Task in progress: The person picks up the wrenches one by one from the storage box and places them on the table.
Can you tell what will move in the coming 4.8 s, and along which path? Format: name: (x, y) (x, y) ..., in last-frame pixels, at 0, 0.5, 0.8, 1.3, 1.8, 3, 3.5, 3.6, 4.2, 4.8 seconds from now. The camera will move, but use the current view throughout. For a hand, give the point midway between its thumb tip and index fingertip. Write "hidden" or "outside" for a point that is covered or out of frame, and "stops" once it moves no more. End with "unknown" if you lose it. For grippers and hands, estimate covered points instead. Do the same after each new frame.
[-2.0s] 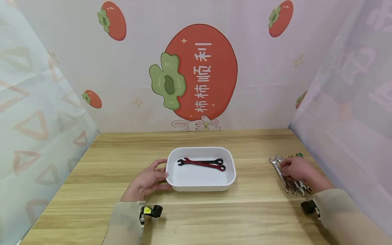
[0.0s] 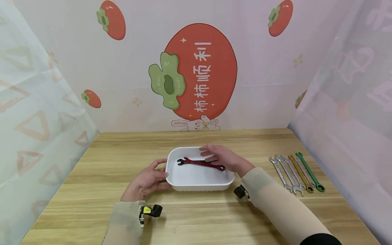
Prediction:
red combination wrench: (204, 164) (202, 167) (203, 168) (202, 170) (203, 172) (203, 169) (204, 164) (204, 162) (220, 144) (255, 142)
right hand: (203, 148) (199, 153) (198, 159) (199, 166) (201, 169) (202, 167) (201, 161) (201, 159) (218, 142) (254, 139)

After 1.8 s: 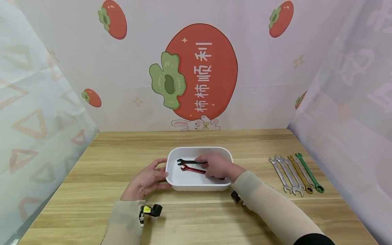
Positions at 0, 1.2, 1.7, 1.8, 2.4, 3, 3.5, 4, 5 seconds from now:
red combination wrench: (203, 172) (203, 169) (204, 164) (204, 162) (220, 144) (256, 143) (269, 164) (270, 173) (274, 176)
right hand: (201, 169) (202, 167) (201, 161) (201, 159) (218, 142) (255, 140) (268, 160) (269, 169) (269, 167)

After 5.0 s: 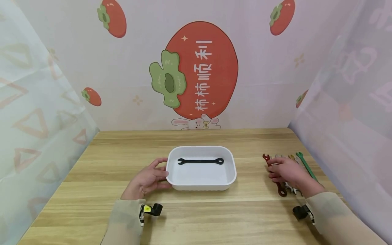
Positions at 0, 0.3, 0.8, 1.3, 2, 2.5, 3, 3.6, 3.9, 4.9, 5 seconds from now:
black combination wrench: (200, 161) (200, 161) (200, 161) (200, 161) (201, 165) (200, 168) (200, 168) (201, 167) (201, 161) (226, 143) (232, 141)
right hand: (270, 166) (269, 165) (237, 145) (200, 150) (197, 158) (199, 163) (203, 167) (205, 165) (204, 161) (227, 140) (232, 138)

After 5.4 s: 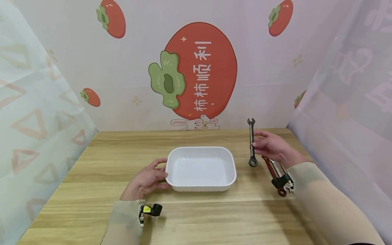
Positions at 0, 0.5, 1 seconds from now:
black combination wrench: (252, 142) (261, 166) hidden
right hand: (253, 140) (263, 162) unknown

